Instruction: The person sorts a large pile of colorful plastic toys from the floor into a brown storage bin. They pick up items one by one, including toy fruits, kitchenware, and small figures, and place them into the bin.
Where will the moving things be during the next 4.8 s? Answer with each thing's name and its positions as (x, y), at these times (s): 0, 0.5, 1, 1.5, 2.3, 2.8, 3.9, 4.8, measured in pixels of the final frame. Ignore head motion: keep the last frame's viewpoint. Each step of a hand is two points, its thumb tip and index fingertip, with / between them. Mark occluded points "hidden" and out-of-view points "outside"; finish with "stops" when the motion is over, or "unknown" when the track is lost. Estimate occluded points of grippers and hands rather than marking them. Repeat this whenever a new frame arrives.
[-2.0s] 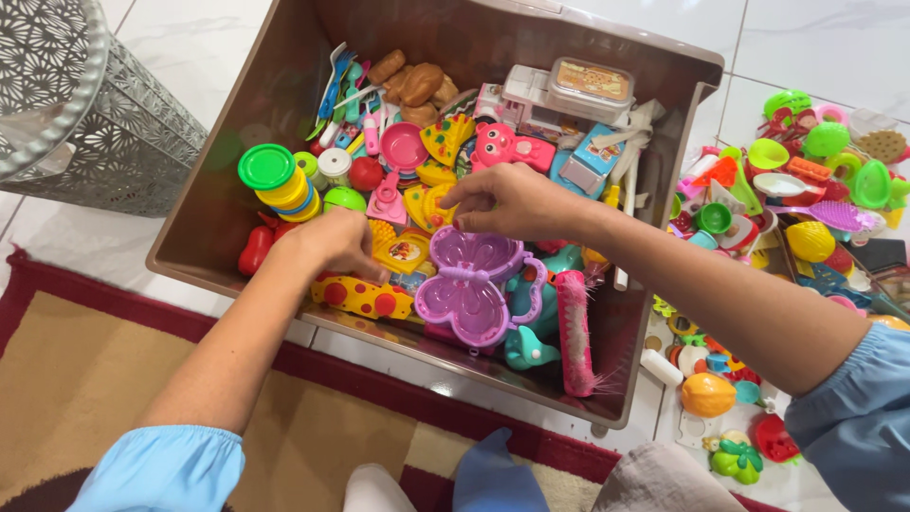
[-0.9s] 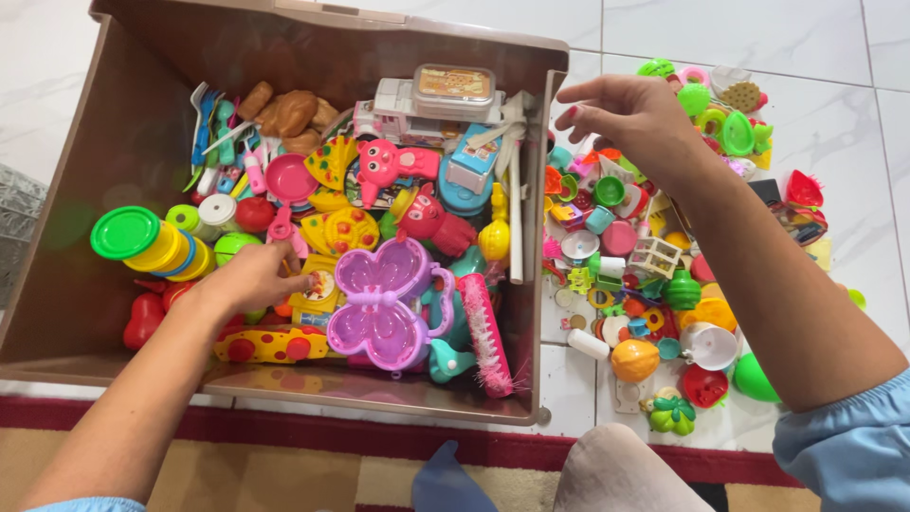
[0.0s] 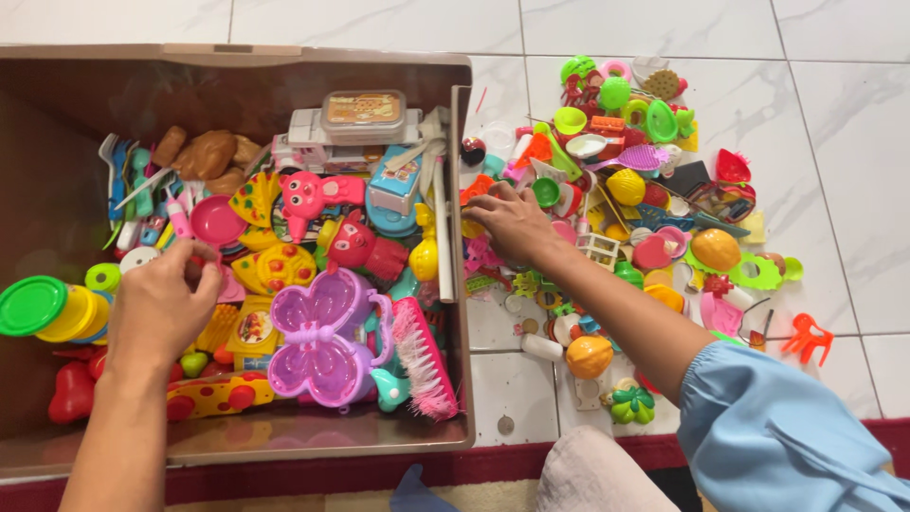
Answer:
yellow toy pineapple with green leaves: (473, 225) (475, 230) (474, 230) (488, 177) (543, 155) (498, 157) (124, 287) (199, 334)
left hand: (213, 266)/(208, 257) (219, 273)/(217, 260) (217, 274)/(214, 259) (234, 267)/(232, 252) (525, 189)/(499, 156) (480, 166)/(472, 147) (120, 297)/(117, 262) (187, 340)/(186, 335)
right hand: (490, 235)/(465, 216) (491, 230)/(486, 220) (491, 234)/(479, 220) (504, 193)/(500, 190) (543, 186)/(532, 176) (585, 164)/(580, 152) (623, 199)/(631, 174) (628, 197)/(633, 171)

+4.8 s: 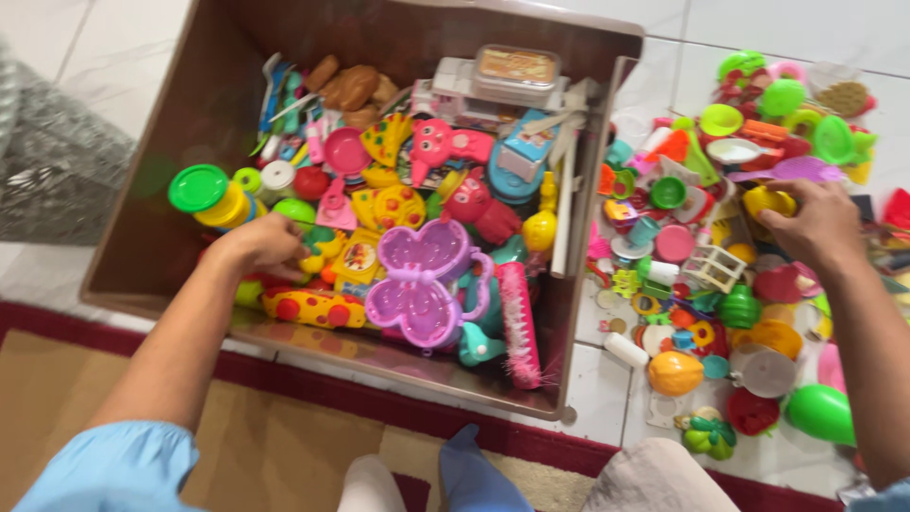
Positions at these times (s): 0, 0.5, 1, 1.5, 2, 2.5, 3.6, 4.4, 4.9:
red plastic toy stove piece: (738, 88) (738, 88) (738, 88) (738, 88) (738, 88) (738, 88) (811, 74) (600, 30) (450, 137)
left hand: (307, 254)/(306, 250) (302, 253)/(284, 255) (345, 223)/(324, 232) (482, 223)/(470, 223) (460, 217)/(455, 210) (460, 215)/(456, 208) (462, 215)/(459, 207) (430, 187)/(426, 162) (433, 176)/(404, 118)
right hand: (763, 216)/(777, 189) (755, 213)/(765, 183) (758, 215)/(768, 187) (759, 215)/(767, 191) (759, 140)/(762, 114) (730, 153)/(751, 147) (833, 104)/(824, 107) (660, 56)/(666, 49) (490, 158)/(493, 156)

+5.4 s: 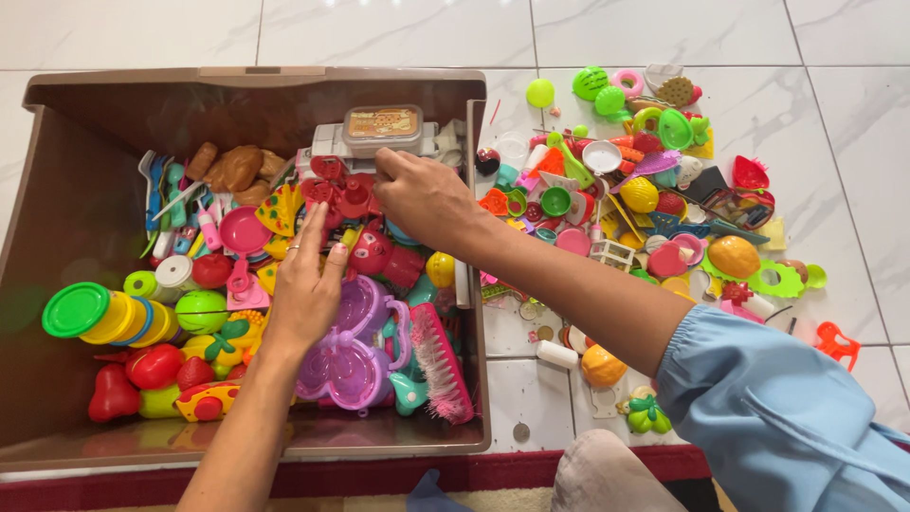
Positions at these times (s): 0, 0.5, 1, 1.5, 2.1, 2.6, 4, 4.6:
yellow Play-Doh tub: hidden hidden hidden hidden (654, 225) (652, 212) (606, 175) (484, 182)
left hand: (341, 244)/(320, 203) (341, 245)/(326, 203) (341, 247)/(332, 205) (341, 250)/(333, 210) (343, 249)/(337, 212) (344, 249)/(340, 213) (582, 209)/(566, 160) (482, 216)/(479, 203)
right hand: (384, 198)/(397, 201) (393, 180)/(394, 174) (528, 228)/(524, 210) (671, 201)/(670, 194) (661, 235)/(664, 223) (669, 220)/(666, 219) (612, 197)/(591, 179) (582, 201)/(551, 202)

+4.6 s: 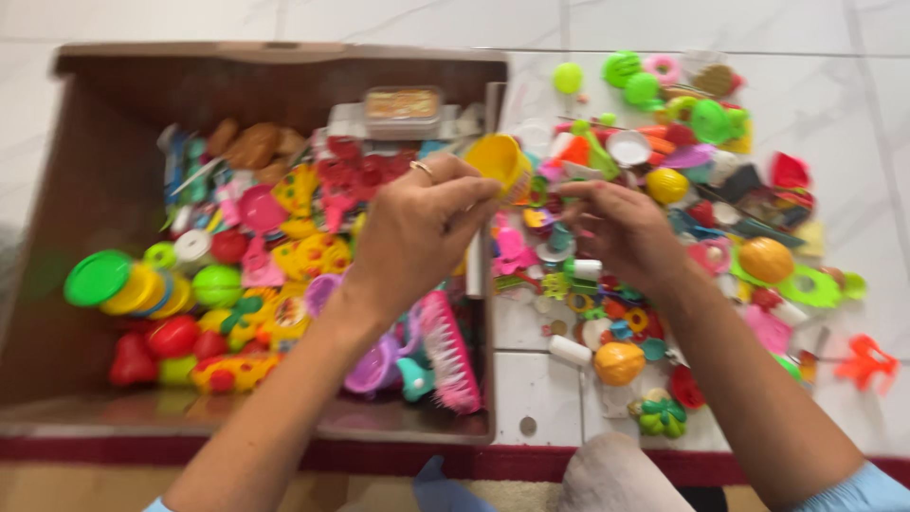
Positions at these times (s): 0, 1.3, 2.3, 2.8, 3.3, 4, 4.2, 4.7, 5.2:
yellow Play-Doh tub: (498, 168) (74, 277) (97, 271) (84, 277) stops
pink toy spoon: hidden hidden hidden (497, 242) (518, 232) (547, 217) (563, 211) (565, 192) (574, 178)
left hand: (495, 204)/(492, 190) (83, 292)/(63, 284) (113, 258)/(54, 232) (351, 225)/(331, 183) (540, 170)/(549, 141) (537, 202)/(554, 182) (555, 213)/(557, 185) (564, 212)/(552, 181) (561, 195)/(551, 178)
right hand: (602, 190)/(568, 191) (589, 200)/(565, 205) (589, 204)/(565, 208) (527, 234)/(521, 224) (498, 244)/(507, 234) (549, 210)/(542, 204) (569, 204)/(560, 202) (568, 175)/(563, 177) (517, 247)/(520, 244)

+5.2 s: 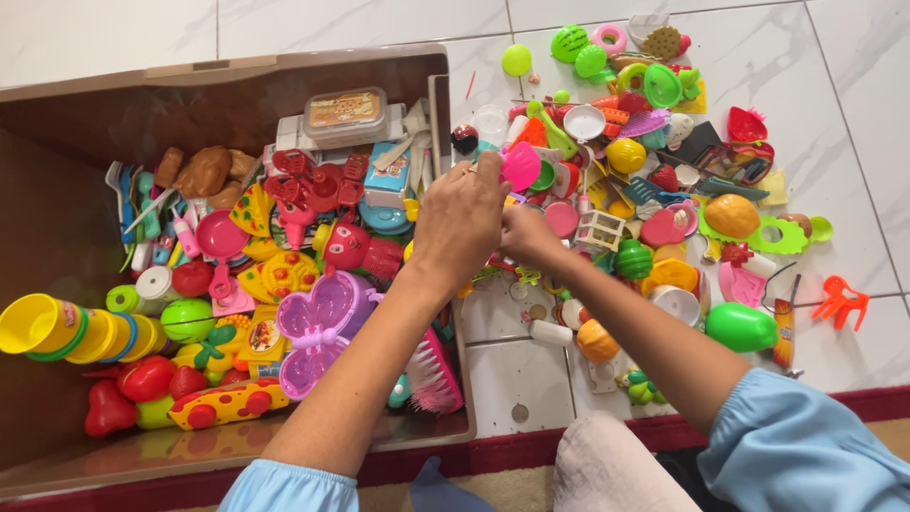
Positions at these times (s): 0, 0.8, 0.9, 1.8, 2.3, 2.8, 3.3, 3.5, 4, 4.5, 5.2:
pink toy spoon: (520, 166) (506, 152) (497, 139) (484, 160) (484, 157) (483, 156) (486, 157) (486, 158) (483, 164) stops
thin red toy utensil: hidden hidden hidden (481, 138) (471, 135) (471, 134) (480, 133) (493, 133) (482, 158) hidden hidden
white toy ladle: hidden hidden hidden hidden hidden hidden (587, 141) (585, 125) (505, 135) (480, 139) (482, 140)
left hand: (510, 185)/(496, 169) (500, 176)/(481, 160) (488, 170)/(471, 150) (500, 164)/(475, 166) (491, 168)/(471, 160) (488, 166)/(474, 161) (501, 163)/(477, 160) (507, 164)/(483, 163) (520, 161)/(482, 168) (502, 165)/(483, 174) (505, 166)/(480, 174)
right hand: (487, 240)/(490, 236) (488, 241)/(490, 239) (493, 224)/(492, 229) (508, 220)/(499, 198) (578, 196)/(598, 193) (571, 202)/(599, 195) (577, 183)/(595, 184) (573, 170)/(586, 171) (516, 187)/(514, 203) (544, 160)/(538, 159) (563, 152)/(575, 151)

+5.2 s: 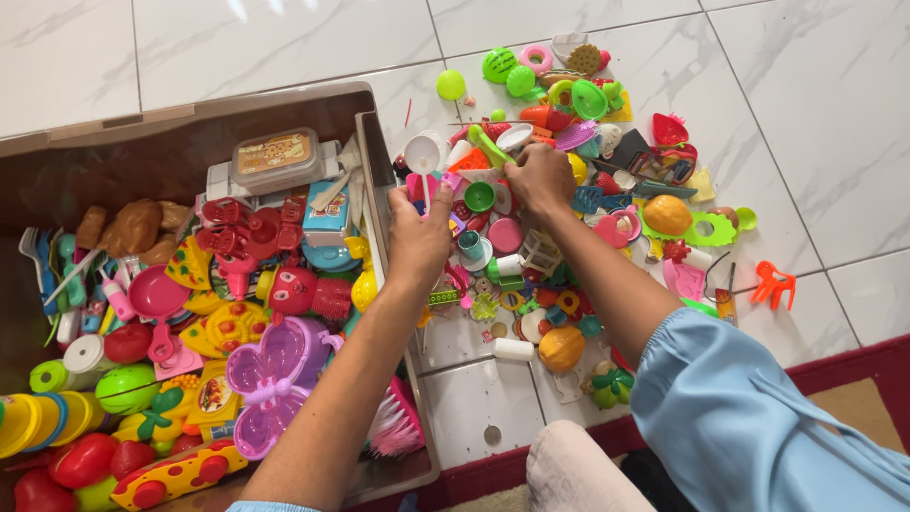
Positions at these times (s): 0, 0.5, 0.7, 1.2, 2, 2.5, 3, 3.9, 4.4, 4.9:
pink toy spoon: (421, 188) (419, 187) (418, 187) (419, 182) (419, 185) (437, 190) (444, 189) (445, 192) (454, 153) (455, 169)
thin red toy utensil: hidden hidden hidden (432, 178) (428, 157) (424, 165) (425, 169) (421, 170) (453, 178) (458, 181)
white toy ladle: (422, 162) (417, 161) (417, 160) (421, 158) (417, 161) (404, 170) (405, 172) (401, 171) (432, 176) (437, 179)
lime green toy scoop: (491, 148) (488, 157) (467, 168) (450, 169) (444, 175) (433, 185) (435, 184) (434, 188) (446, 196) (449, 208)
blue slotted toy spatula: (597, 201) (597, 201) (597, 201) (597, 201) (597, 201) (597, 201) (585, 199) (523, 175) (461, 192) (458, 198)
left hand: (448, 186)/(425, 195) (454, 186)/(420, 189) (457, 185)/(420, 186) (460, 188)/(420, 188) (467, 198)/(421, 187) (453, 205)/(423, 187) (453, 212)/(444, 197) (472, 199)/(420, 183) (485, 225)/(430, 193) (472, 225)/(431, 202)
right hand: (506, 165)/(517, 164) (506, 189)/(505, 197) (491, 206)/(485, 216) (470, 216)/(469, 231) (455, 237)/(477, 246) (527, 182)/(521, 177) (592, 202)/(594, 184) (538, 157)/(543, 167) (480, 181)/(479, 196) (472, 186)/(473, 206)

